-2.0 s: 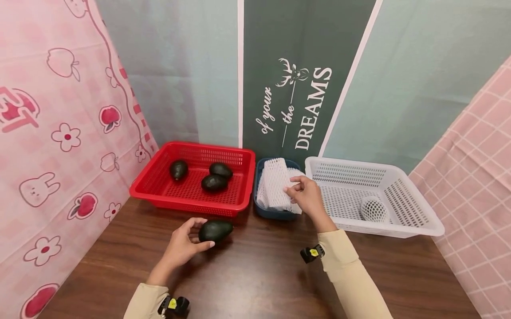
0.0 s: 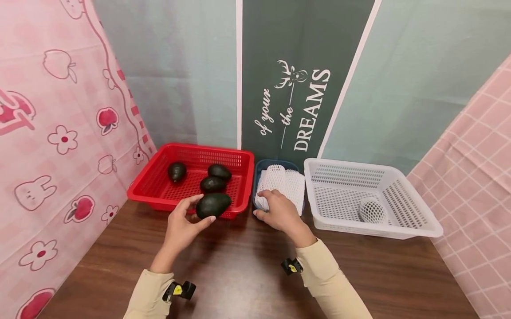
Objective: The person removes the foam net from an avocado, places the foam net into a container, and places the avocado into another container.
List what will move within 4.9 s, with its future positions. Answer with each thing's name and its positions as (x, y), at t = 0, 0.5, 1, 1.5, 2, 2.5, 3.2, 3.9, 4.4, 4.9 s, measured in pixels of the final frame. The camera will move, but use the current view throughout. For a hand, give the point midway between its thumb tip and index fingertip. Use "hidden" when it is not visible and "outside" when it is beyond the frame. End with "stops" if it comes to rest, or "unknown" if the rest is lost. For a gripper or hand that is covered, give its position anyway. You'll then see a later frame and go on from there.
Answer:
dark green avocado: (213, 205) (216, 198) (210, 195) (201, 197) (197, 195) stops
left hand: (211, 209) (216, 201) (215, 194) (217, 200) (227, 205) (241, 206) (257, 212) (269, 218) (274, 221) (277, 225)
right hand: (261, 205) (253, 206) (250, 208) (253, 210) (264, 211) (280, 210) (301, 207) (329, 204) (344, 205) (356, 205)

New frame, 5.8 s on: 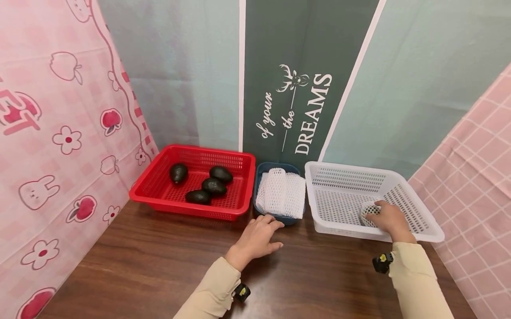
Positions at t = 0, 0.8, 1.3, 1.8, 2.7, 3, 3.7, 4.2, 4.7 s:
dark green avocado: (370, 213) (370, 212) (369, 212) (372, 203) (361, 198) (355, 196) (337, 197) (323, 201) (308, 211)
white foam net: (370, 212) (369, 211) (368, 212) (371, 202) (359, 197) (354, 195) (335, 195) (322, 200) (307, 210)
left hand: (287, 237) (292, 248) (292, 248) (289, 234) (276, 235) (270, 234) (260, 237) (255, 239) (248, 241)
right hand: (380, 213) (380, 214) (375, 214) (375, 203) (364, 198) (360, 196) (341, 197) (327, 203) (315, 210)

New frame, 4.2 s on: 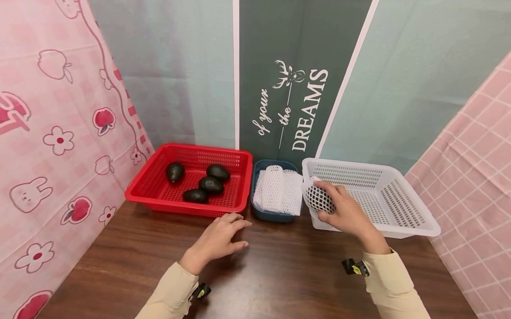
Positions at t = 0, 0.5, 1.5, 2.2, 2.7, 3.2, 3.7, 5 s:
dark green avocado: (320, 199) (304, 208) (278, 230) (269, 233) (269, 232) (272, 235) stops
white foam net: (319, 198) (303, 207) (275, 229) (267, 232) (266, 231) (270, 234) (271, 234) (275, 236)
left hand: (253, 238) (245, 239) (229, 241) (219, 241) (218, 242) (222, 241) (237, 238) (260, 233)
right hand: (324, 200) (313, 207) (288, 232) (278, 235) (279, 234) (283, 232) (285, 234) (296, 240)

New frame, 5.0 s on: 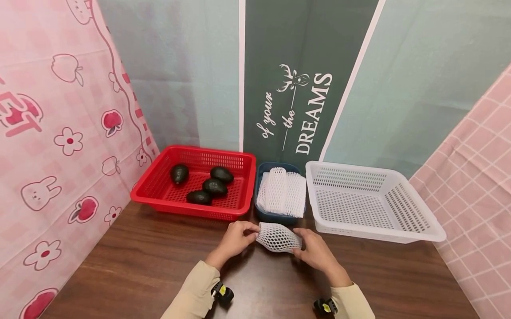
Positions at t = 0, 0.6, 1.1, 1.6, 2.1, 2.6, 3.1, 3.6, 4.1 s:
left hand: (263, 235) (267, 241) (265, 245) (264, 245) (264, 239) stops

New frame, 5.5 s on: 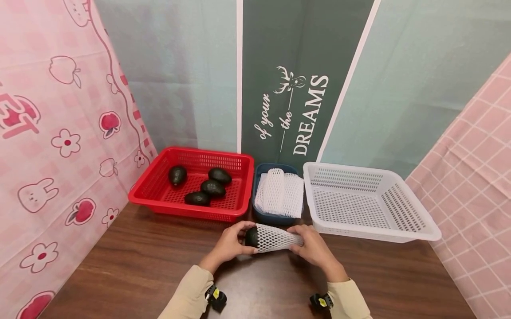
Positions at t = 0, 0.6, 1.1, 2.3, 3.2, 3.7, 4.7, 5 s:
dark green avocado: (260, 237) (260, 238) (259, 238) (246, 240) (228, 237) (218, 235) (207, 234) (208, 234)
white foam net: (276, 238) (272, 239) (271, 239) (285, 239) (289, 218) (292, 190) stops
left hand: (261, 241) (261, 242) (262, 243) (246, 243) (227, 244) (217, 242) (206, 240) (207, 240)
right hand: (294, 242) (284, 242) (286, 242) (302, 241) (304, 218) (308, 193) (309, 186) (312, 186)

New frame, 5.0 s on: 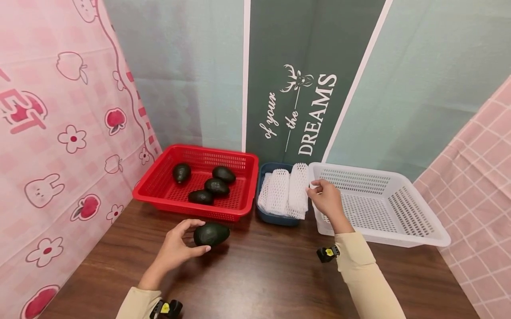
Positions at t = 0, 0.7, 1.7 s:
dark green avocado: (212, 234) (211, 222) (215, 198)
left hand: (210, 240) (208, 227) (215, 202)
right hand: (317, 187) (311, 189) (270, 199)

